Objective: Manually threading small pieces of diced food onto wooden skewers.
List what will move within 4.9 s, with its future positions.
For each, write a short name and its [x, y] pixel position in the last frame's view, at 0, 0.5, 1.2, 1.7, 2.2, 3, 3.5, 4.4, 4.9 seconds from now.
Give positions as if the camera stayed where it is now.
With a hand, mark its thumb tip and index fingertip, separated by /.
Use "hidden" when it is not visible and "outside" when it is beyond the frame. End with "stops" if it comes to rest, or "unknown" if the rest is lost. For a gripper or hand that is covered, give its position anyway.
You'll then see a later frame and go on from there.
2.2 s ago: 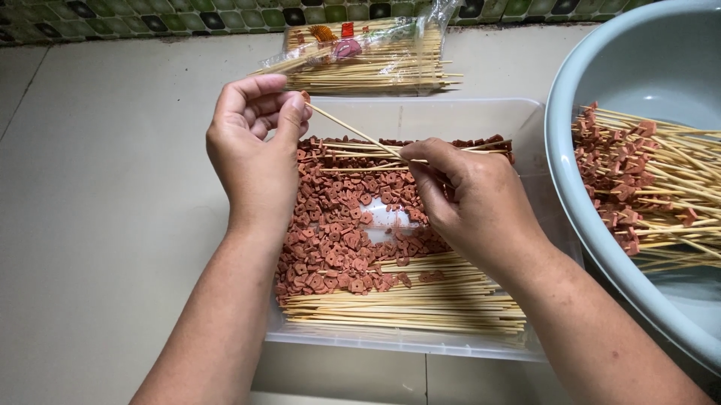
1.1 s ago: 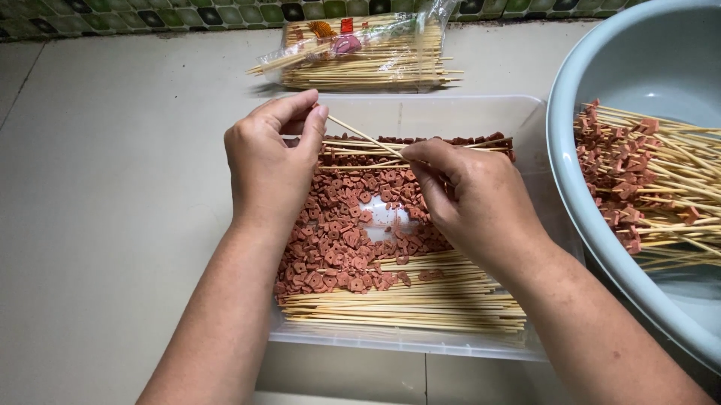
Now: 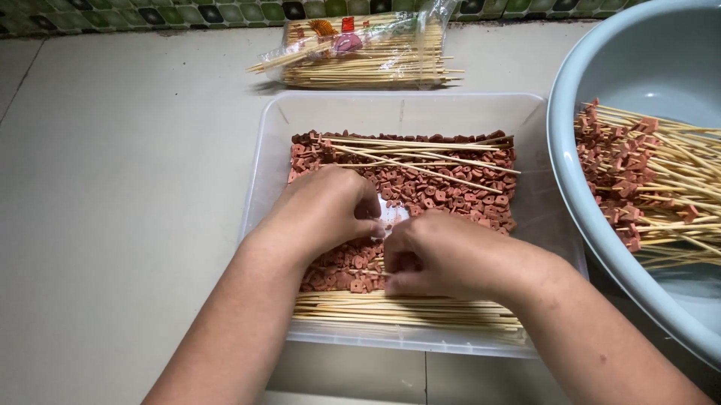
wooden skewer: hidden hidden hidden hidden [399, 234] [412, 165] [414, 156] [419, 164] [420, 164]
left hand: [370, 229]/[368, 223] [363, 227]/[361, 212] [307, 212]/[315, 213] [296, 205]/[320, 209] [320, 202]/[331, 211] [321, 123]/[325, 106] [315, 122]/[323, 106] [324, 128]/[329, 112] [332, 131]/[333, 119]
right hand: [394, 285]/[398, 281] [408, 285]/[414, 283] [410, 285]/[416, 285] [409, 284]/[413, 282] [417, 238]/[406, 234] [434, 179]/[419, 172] [440, 171]/[421, 165] [444, 178]/[422, 172] [442, 176]/[423, 172]

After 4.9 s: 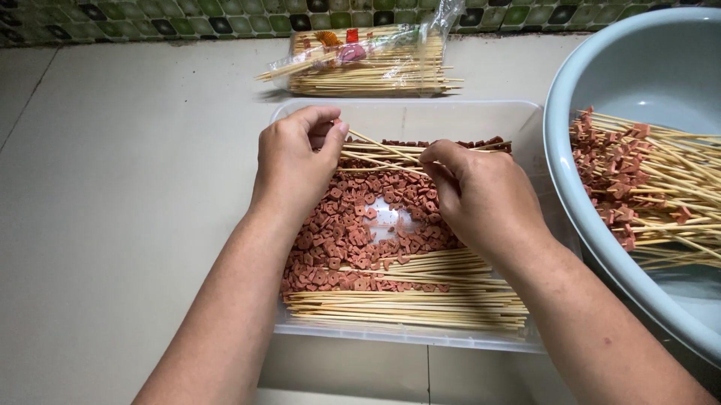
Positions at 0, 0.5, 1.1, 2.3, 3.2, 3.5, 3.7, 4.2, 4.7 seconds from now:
wooden skewer: [420, 164] [424, 167] [430, 145] hidden hidden hidden hidden hidden hidden
wooden skewer: hidden hidden hidden hidden [404, 254] [408, 254] [410, 255] [422, 244] [417, 214]
left hand: [335, 132]/[337, 121] [334, 136]/[347, 128] [328, 137]/[332, 126] [371, 229]/[374, 227] [315, 206]/[317, 208] [329, 221]/[331, 211] [344, 219]/[349, 217] [350, 199]/[359, 202] [359, 178]/[365, 163]
right hand: [442, 176]/[424, 172] [445, 176]/[427, 171] [456, 166]/[438, 162] [404, 284]/[408, 282] [405, 254]/[405, 256] [407, 256]/[410, 260] [406, 256]/[412, 256] [412, 250]/[412, 252] [413, 218]/[404, 223]

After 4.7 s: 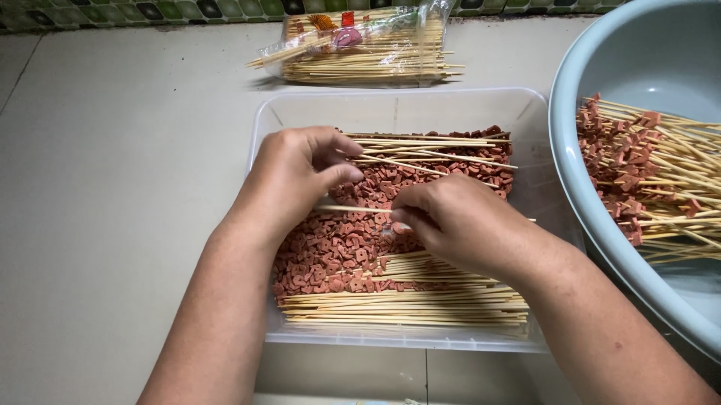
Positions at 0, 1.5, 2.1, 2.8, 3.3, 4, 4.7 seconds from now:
wooden skewer: [412, 213] [403, 166] [406, 167] [409, 170] [422, 171] [414, 157] hidden
left hand: [351, 176]/[357, 160] [325, 127]/[332, 112] [333, 135]/[334, 118] [335, 141]/[338, 127] [327, 133]/[330, 118] [330, 138]/[336, 131] [341, 238]/[332, 219]
right hand: [408, 217]/[399, 222] [427, 186]/[397, 159] [426, 182]/[400, 157] [419, 180]/[408, 173] [444, 190]/[423, 192] [437, 191]/[408, 161] [404, 282]/[409, 276]

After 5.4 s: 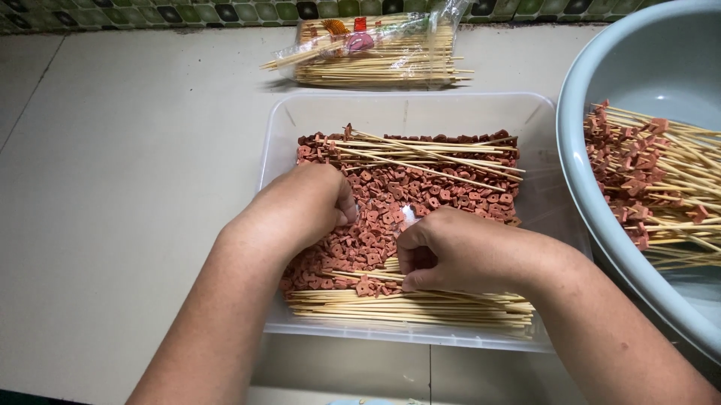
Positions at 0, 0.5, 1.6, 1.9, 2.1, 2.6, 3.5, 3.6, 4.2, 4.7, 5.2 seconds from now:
wooden skewer: hidden [403, 237] [406, 147] [406, 154] [406, 160] [410, 157] [422, 154] [425, 150] hidden hidden hidden
reddish diced food piece: hidden hidden [303, 98] [307, 103] [307, 109] [318, 112] [336, 118] [338, 119] hidden hidden hidden
left hand: [341, 229]/[346, 232] [353, 184]/[361, 184] [296, 98]/[304, 85] [303, 105]/[304, 87] [305, 107]/[303, 89] [313, 106]/[312, 96] [315, 119]/[323, 118] [327, 122]/[333, 121] [346, 156]/[352, 158] [349, 245]/[348, 233] [349, 233]/[350, 229]
right hand: [407, 287]/[414, 282] [414, 240]/[410, 246] [437, 157]/[436, 175] [433, 166]/[432, 177] [428, 172]/[429, 184] [433, 166]/[434, 179] [466, 170]/[441, 163] [472, 171]/[440, 150] [447, 178]/[442, 170] [414, 292]/[418, 285] [418, 293]/[428, 291]

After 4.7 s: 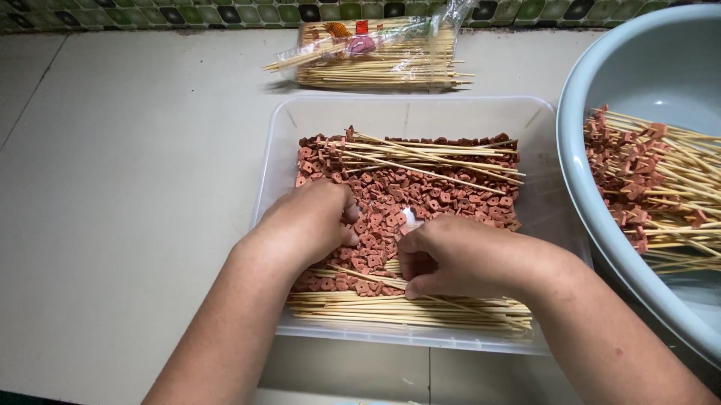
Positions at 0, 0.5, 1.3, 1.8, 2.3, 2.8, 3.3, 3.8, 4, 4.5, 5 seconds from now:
wooden skewer: hidden hidden [409, 252] [423, 218] [425, 180] [426, 169] [427, 172] [427, 173] [429, 178] [434, 176] [442, 176]
left hand: [349, 248]/[348, 235] [349, 236]/[350, 232] [352, 227]/[349, 232] [354, 192]/[356, 196] [337, 137]/[346, 148] [328, 137]/[330, 141] [330, 142]/[330, 146] [336, 141]/[331, 142] [333, 143]/[335, 136] [344, 161]/[345, 135] [333, 153]/[343, 137]
right hand: [414, 294]/[418, 288] [418, 296]/[429, 294] [408, 260]/[405, 262] [409, 226]/[393, 227] [429, 185]/[416, 185] [434, 176]/[421, 174] [439, 182]/[421, 179] [433, 180]/[421, 179] [429, 182]/[417, 182] [433, 185]/[421, 181] [434, 177]/[427, 148]

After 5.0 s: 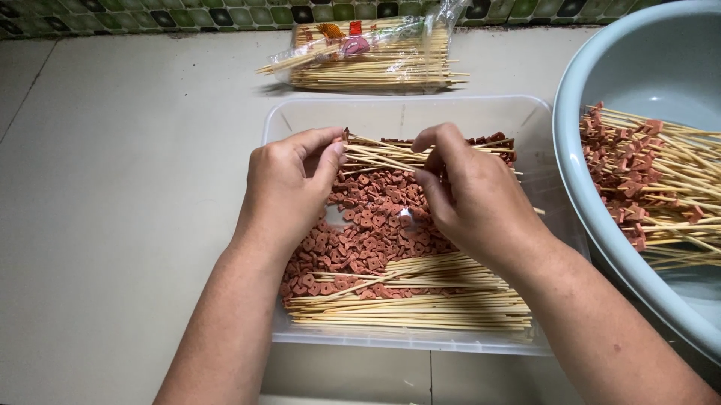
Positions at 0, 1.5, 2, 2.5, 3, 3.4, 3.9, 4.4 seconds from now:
wooden skewer: hidden hidden [418, 282] [416, 229] [406, 180] [405, 179] [407, 175] [413, 173]
left hand: [326, 156]/[336, 140] [360, 250]/[352, 242] [356, 227]/[354, 224] [341, 175]/[348, 166] [310, 129]/[317, 119] [305, 129]/[311, 116] [308, 128]/[308, 112] [318, 132]/[319, 119]
right hand: [427, 179]/[420, 150] [422, 310]/[432, 310] [411, 280]/[417, 284] [409, 232]/[395, 221] [418, 195]/[402, 183] [419, 193]/[401, 182] [419, 192]/[401, 183] [422, 191]/[403, 175]

